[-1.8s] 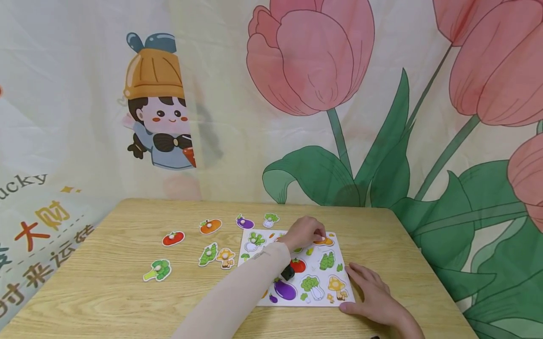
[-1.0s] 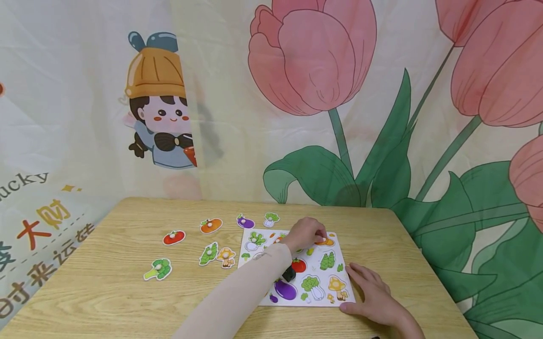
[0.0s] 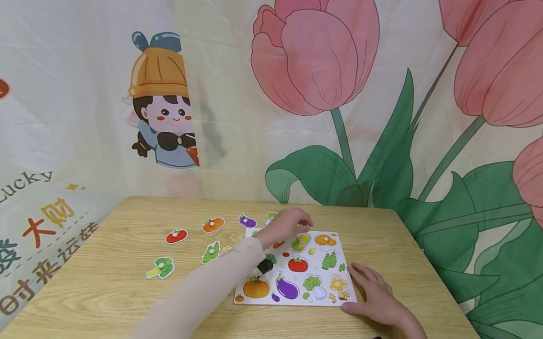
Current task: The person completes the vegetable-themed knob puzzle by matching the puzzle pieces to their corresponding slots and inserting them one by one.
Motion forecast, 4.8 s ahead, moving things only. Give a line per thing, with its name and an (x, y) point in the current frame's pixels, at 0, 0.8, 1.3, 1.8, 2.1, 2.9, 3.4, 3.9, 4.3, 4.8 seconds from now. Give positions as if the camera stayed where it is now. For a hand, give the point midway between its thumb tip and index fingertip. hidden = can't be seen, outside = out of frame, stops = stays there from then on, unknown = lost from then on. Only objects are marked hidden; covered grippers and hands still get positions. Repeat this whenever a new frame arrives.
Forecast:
green broccoli puzzle piece: (161, 268) (161, 268) (161, 268) (161, 268) (162, 268) (166, 268) (184, 263) (208, 258) (226, 261) (250, 260)
left hand: (296, 227) (231, 219) (178, 237) (157, 256) (155, 261) (155, 262) (172, 258) (194, 254) (211, 257) (235, 254)

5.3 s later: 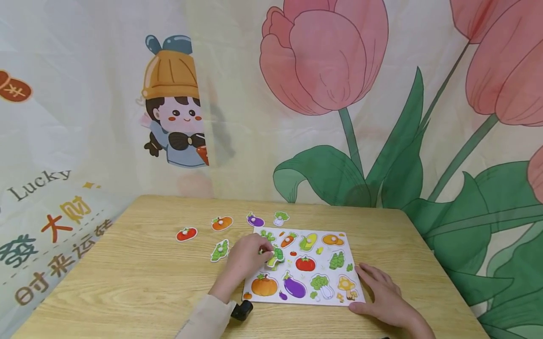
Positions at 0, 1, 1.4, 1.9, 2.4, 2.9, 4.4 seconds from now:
left hand: (259, 252) (259, 255) (260, 254) (260, 255) (259, 256) (251, 246) (176, 230)

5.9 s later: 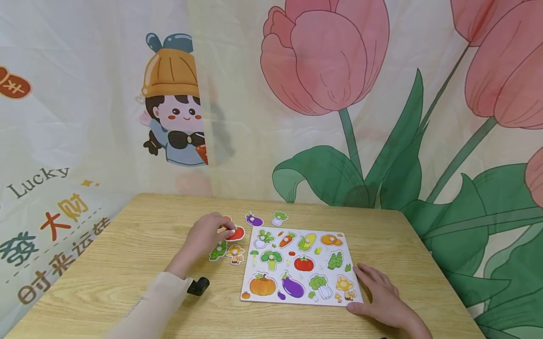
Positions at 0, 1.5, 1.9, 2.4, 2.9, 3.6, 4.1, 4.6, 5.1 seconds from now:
red tomato puzzle piece: (235, 234) (296, 256) (302, 260) (304, 262) stops
left hand: (221, 231) (281, 252) (287, 255) (289, 257) (289, 258) (290, 259) (290, 259) (284, 249) (250, 235)

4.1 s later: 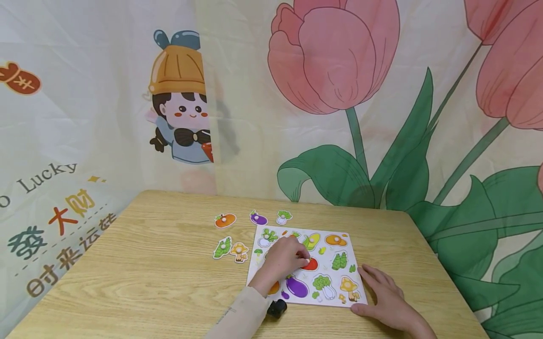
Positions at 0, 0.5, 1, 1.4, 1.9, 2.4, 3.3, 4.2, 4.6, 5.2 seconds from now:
green pea pods puzzle piece: (223, 248) (223, 248) (223, 248) (223, 248) (223, 248) (223, 247) (238, 242) (291, 248) (314, 258) (332, 261)
left hand: (294, 258) (289, 248) (254, 234) (223, 234) (211, 241) (213, 245) (226, 238) (279, 246) (300, 255) (317, 259)

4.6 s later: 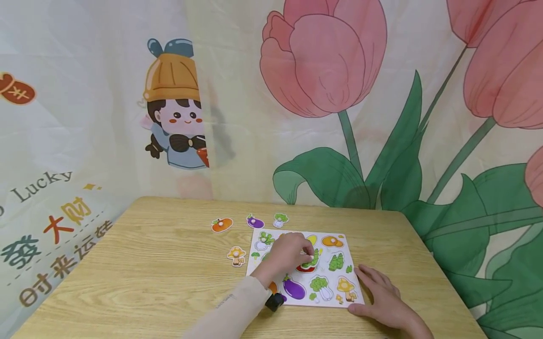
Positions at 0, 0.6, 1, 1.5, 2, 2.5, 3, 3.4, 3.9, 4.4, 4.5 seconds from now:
green pea pods puzzle piece: (311, 259) (328, 262) (334, 261) stops
left hand: (297, 257) (314, 261) (319, 260) (322, 259) (322, 259) (322, 258) (311, 248) (284, 231) (235, 214) (212, 217) (211, 219)

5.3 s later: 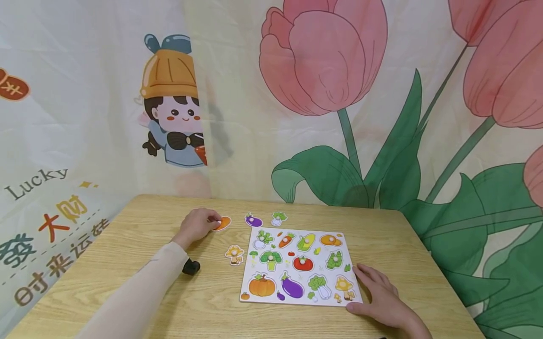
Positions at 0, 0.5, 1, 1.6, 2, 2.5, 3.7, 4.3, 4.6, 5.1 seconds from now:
orange pumpkin puzzle piece: (221, 223) (226, 222) (242, 237) (257, 274) (261, 285) stops
left hand: (209, 221) (213, 220) (229, 234) (244, 269) (249, 279) (250, 282) (245, 250) (237, 219) stops

